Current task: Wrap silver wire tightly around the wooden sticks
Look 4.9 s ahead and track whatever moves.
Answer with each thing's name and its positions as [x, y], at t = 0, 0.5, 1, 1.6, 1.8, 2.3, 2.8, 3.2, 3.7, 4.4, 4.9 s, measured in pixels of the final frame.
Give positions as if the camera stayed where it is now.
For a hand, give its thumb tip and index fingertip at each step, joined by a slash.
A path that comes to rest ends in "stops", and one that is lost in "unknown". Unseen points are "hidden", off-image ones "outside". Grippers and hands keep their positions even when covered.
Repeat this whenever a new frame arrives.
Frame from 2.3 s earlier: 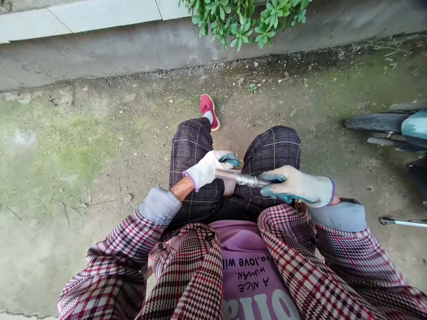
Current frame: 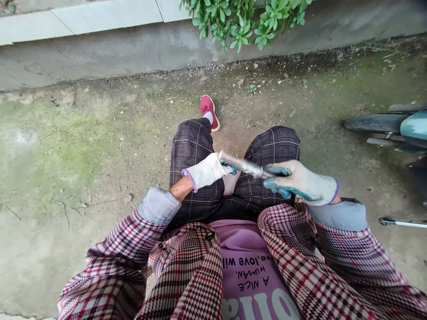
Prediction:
wooden stick wrapped with silver wire: [258, 172] [254, 172] [289, 135] [419, 52] outside [277, 84] [267, 8] [249, 39] [242, 40] [247, 49] [241, 65]
right hand: [263, 185]/[261, 182] [261, 179]/[260, 179] [284, 146]/[271, 144] [414, 89]/[350, 88] outside/[404, 54] [270, 90]/[270, 100] [260, 5]/[260, 24] [243, 44]/[247, 55] [246, 47]/[244, 37] [252, 55]/[250, 49] [244, 60]/[243, 79]

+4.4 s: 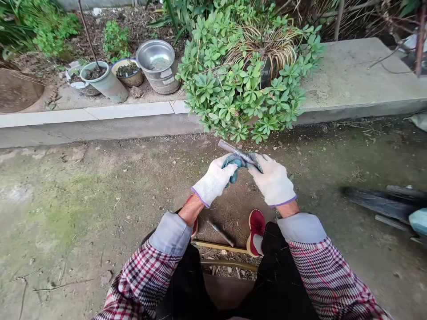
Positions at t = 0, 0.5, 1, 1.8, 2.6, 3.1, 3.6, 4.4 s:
wooden stick wrapped with silver wire: [247, 158] [243, 185] [252, 161] [250, 164] [243, 183] [249, 161] [238, 196] [242, 186]
left hand: [236, 164]/[242, 167] [230, 169]/[232, 170] [234, 169]/[240, 171] [231, 172]/[236, 176] [229, 175]/[227, 176] [234, 174]/[237, 178] [224, 172]/[225, 177] [226, 175]/[226, 178]
right hand: [252, 166]/[250, 157] [245, 190]/[244, 193] [248, 163]/[250, 167] [249, 170]/[250, 170] [246, 188]/[247, 188] [248, 167]/[249, 167] [242, 199]/[243, 200] [243, 193]/[240, 190]

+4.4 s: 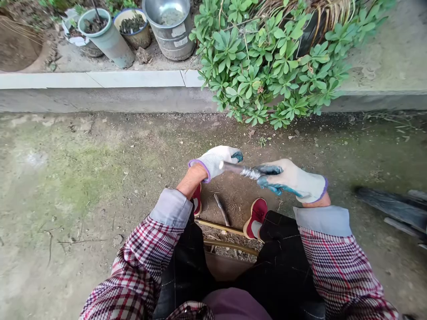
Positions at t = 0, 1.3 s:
wooden stick wrapped with silver wire: [255, 174] [244, 156]
left hand: [237, 160]/[236, 164] [254, 154]/[248, 153]
right hand: [256, 182]/[251, 178] [253, 158]/[247, 152]

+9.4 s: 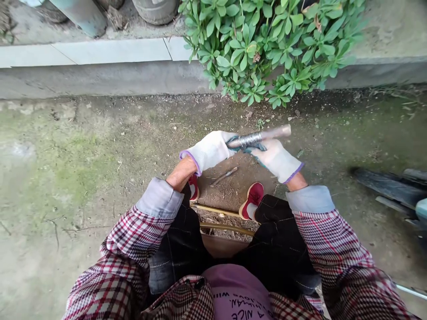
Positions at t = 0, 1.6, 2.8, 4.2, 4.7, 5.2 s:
wooden stick wrapped with silver wire: [242, 141] [242, 122] [238, 151] [223, 152] [218, 137] [230, 150]
left hand: [234, 152]/[233, 154] [248, 131]/[247, 136] [236, 164]/[235, 155] [222, 158]/[226, 157] [218, 142]/[222, 136] [232, 159]/[235, 151]
right hand: [247, 150]/[244, 153] [245, 152]/[241, 153] [254, 145]/[251, 147] [255, 144]/[253, 145] [242, 159]/[240, 159] [254, 144]/[251, 150]

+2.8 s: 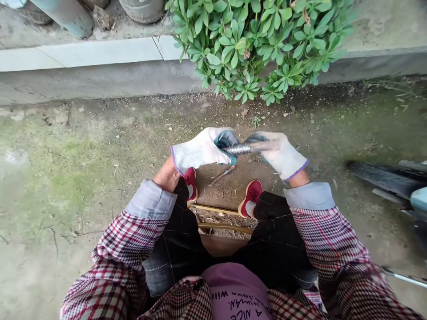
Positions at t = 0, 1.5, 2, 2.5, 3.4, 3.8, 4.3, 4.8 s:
wooden stick wrapped with silver wire: [232, 149] [218, 151] [213, 136] [224, 148] [212, 124] [213, 125] [227, 140] [216, 133]
left hand: [231, 162]/[229, 154] [218, 157]/[222, 155] [213, 141]/[216, 135] [227, 158]/[229, 150] [234, 117]/[222, 124] [235, 121]/[225, 127] [255, 137]/[238, 145] [243, 131]/[221, 142]
right hand: [249, 142]/[247, 145] [250, 142]/[248, 143] [238, 157]/[236, 157] [249, 141]/[247, 148] [244, 142]/[238, 142] [252, 140]/[250, 123] [250, 142]/[251, 113] [248, 152]/[248, 145]

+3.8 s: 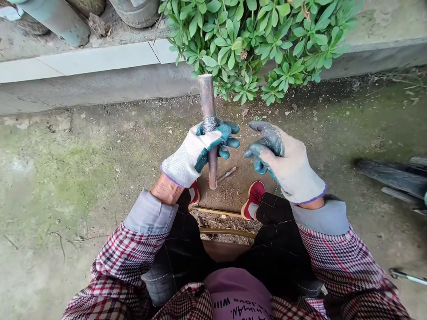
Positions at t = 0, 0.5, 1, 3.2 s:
wooden stick wrapped with silver wire: [210, 132] [225, 147] [212, 141] [225, 165]
left hand: [232, 127]/[223, 132] [254, 144]/[236, 151] [240, 139]/[218, 149] [242, 173]/[234, 176]
right hand: [251, 146]/[249, 127] [249, 148]/[250, 118] [247, 159]/[247, 151] [254, 173]/[252, 168]

